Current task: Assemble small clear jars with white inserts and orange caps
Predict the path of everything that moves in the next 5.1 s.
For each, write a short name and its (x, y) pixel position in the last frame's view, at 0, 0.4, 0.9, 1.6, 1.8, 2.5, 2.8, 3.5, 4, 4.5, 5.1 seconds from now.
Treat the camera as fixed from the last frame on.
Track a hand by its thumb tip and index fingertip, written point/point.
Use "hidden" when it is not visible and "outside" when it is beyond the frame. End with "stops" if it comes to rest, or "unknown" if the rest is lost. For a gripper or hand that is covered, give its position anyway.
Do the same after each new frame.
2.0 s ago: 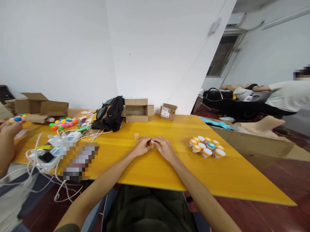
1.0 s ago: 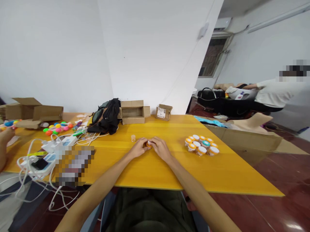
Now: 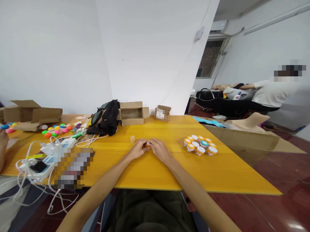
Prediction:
small clear jar: (132, 139) (132, 139) (132, 139) (132, 139) (132, 139) (132, 139) (132, 139) (132, 139) (152, 137) (152, 140) (150, 142)
left hand: (149, 148)/(148, 149) (149, 149)/(147, 149) (149, 148)/(147, 149) (150, 144)/(149, 139) (150, 144)/(149, 139) (151, 146)/(150, 140) (151, 147)/(150, 141) (152, 152)/(151, 147) (148, 147)/(147, 141) (149, 146)/(148, 140) (151, 147)/(150, 143)
right hand: (149, 144)/(146, 146) (148, 143)/(146, 146) (148, 143)/(146, 145) (148, 142)/(148, 140) (149, 142)/(149, 141) (149, 139)/(148, 143) (149, 137)/(148, 146) (133, 141)/(129, 141) (153, 136)/(154, 136) (154, 141)/(154, 138) (150, 144)/(150, 141)

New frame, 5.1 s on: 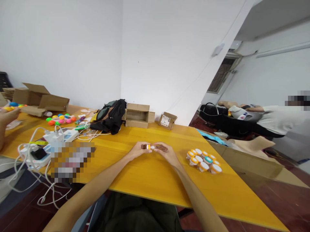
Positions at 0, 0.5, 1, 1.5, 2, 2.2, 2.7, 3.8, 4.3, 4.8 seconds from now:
left hand: (154, 152)/(153, 148) (154, 154)/(153, 148) (153, 155)/(152, 148) (153, 155)/(152, 149) (154, 154)/(152, 148) (154, 154)/(152, 148) (154, 149)/(153, 148) (152, 146)/(151, 148) stops

